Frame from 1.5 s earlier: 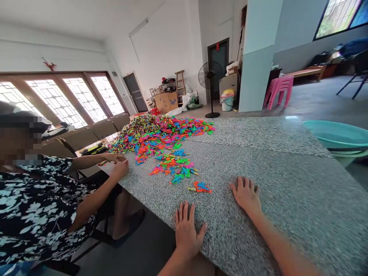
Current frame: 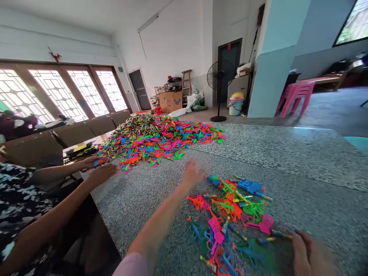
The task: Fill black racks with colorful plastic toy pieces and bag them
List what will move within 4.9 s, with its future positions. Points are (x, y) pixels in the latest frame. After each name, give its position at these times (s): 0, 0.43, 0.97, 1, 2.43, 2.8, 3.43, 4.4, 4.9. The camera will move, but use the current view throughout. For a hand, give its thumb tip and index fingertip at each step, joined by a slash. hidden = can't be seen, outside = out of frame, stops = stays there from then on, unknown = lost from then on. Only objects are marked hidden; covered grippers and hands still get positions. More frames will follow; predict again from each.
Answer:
bunch of assembled colorful plastic toys: (230, 219) (230, 219) (239, 223) (238, 221) hidden hidden (275, 205) stops
handful of small patterned tubes: hidden hidden hidden hidden hidden (148, 127) (139, 124) (143, 176) (150, 184)
left hand: (206, 173)/(201, 161) (174, 162)/(173, 157) (225, 193)/(224, 184) (228, 194)/(227, 184) (160, 133)/(151, 124) (159, 130)/(150, 126) (146, 125)/(142, 124) (146, 177)/(144, 176) (149, 188)/(152, 182)
right hand: (298, 237)/(292, 231) (277, 236)/(274, 231) (296, 236)/(288, 229) (295, 236)/(289, 229) (184, 172)/(191, 170) unknown

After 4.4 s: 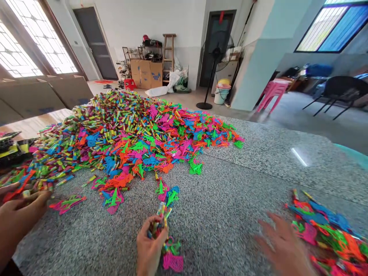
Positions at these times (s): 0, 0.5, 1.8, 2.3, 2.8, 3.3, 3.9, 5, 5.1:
bunch of assembled colorful plastic toys: (329, 234) (329, 234) (329, 234) (343, 265) outside outside stops
bunch of colorful plastic toy pieces: hidden (174, 160) outside (206, 275) (206, 275) outside outside stops
handful of small patterned tubes: (159, 222) (171, 231) outside stops
left hand: (166, 227)/(161, 222) (171, 239)/(175, 228) outside/(206, 266) outside outside outside outside/(174, 268) outside/(224, 240) outside/(224, 241)

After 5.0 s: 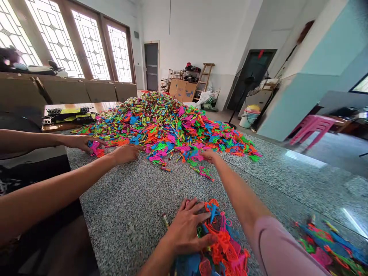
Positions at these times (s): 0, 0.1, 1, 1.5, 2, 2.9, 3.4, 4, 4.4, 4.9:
bunch of assembled colorful plastic toys: (331, 247) (331, 247) (331, 247) (331, 247) outside outside outside stops
bunch of colorful plastic toy pieces: (217, 245) (217, 245) (217, 245) outside (198, 262) (198, 262) outside outside outside outside
left hand: (219, 245)/(214, 216) (219, 244)/(214, 217) (215, 235)/(213, 218) (194, 208)/(189, 207) (187, 219)/(171, 201) outside/(190, 240) outside (257, 234)/(237, 212) outside/(274, 268) outside

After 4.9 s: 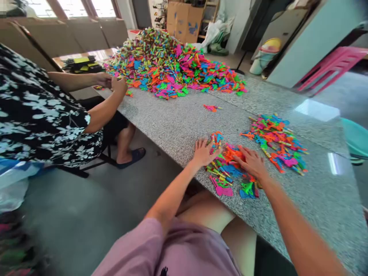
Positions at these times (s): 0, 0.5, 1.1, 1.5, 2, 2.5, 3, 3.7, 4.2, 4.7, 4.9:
bunch of colorful plastic toy pieces: (231, 169) (235, 171) (246, 180) (250, 183) (257, 192) (269, 196) (281, 190) stops
orange plastic toy piece: hidden hidden hidden hidden hidden hidden hidden hidden (316, 177) (311, 227) (314, 234)
small patterned tube: hidden hidden hidden hidden hidden hidden hidden hidden (326, 246) (343, 252) (346, 253)
left hand: (219, 150)/(212, 141) (243, 202)/(228, 167) (223, 151)/(211, 136) (238, 161)/(229, 153) (242, 171)/(237, 162) (251, 159)/(250, 151) (281, 162)/(286, 157) (273, 187)/(277, 178) (327, 186)/(318, 182) (320, 237)/(306, 230) (313, 239)/(307, 233)
right hand: (235, 156)/(240, 148) (236, 169)/(239, 158) (297, 209)/(304, 202) (283, 209)/(290, 200) (284, 207)/(290, 199) (282, 208)/(278, 198) (294, 208)/(288, 206) (292, 214)/(293, 213) (332, 241)/(337, 246) (335, 241)/(322, 229) (347, 253)/(328, 237)

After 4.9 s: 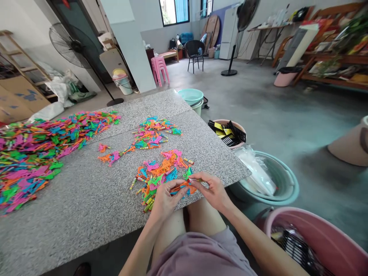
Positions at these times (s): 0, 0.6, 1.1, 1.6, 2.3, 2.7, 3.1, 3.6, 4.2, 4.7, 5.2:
small patterned tube: (195, 181) (191, 187) hidden hidden hidden hidden hidden hidden hidden hidden hidden
pink plastic toy piece: hidden hidden hidden (175, 152) (174, 178) (182, 186) (205, 202) (191, 208) (190, 206) (180, 205) hidden
small yellow patterned tube: hidden hidden (188, 161) (200, 154) (211, 207) (212, 201) (213, 193) (200, 200) (198, 200) (188, 200) hidden
left hand: (188, 189)/(189, 186) (185, 191)/(185, 192) (163, 151)/(157, 146) (177, 154)/(179, 158) (178, 180)/(177, 183) (181, 190)/(178, 191) (206, 200)/(207, 201) (193, 206)/(195, 206) (195, 204)/(197, 204) (180, 196)/(181, 197) (153, 208)/(151, 208)
right hand: (192, 183)/(188, 181) (188, 192)/(181, 190) (190, 162)/(190, 162) (197, 154)/(201, 151) (208, 172)/(206, 169) (217, 209)/(214, 208) (219, 187)/(217, 188) (201, 202)/(194, 199) (201, 199)/(192, 199) (186, 198)/(178, 201) (160, 197)/(156, 195)

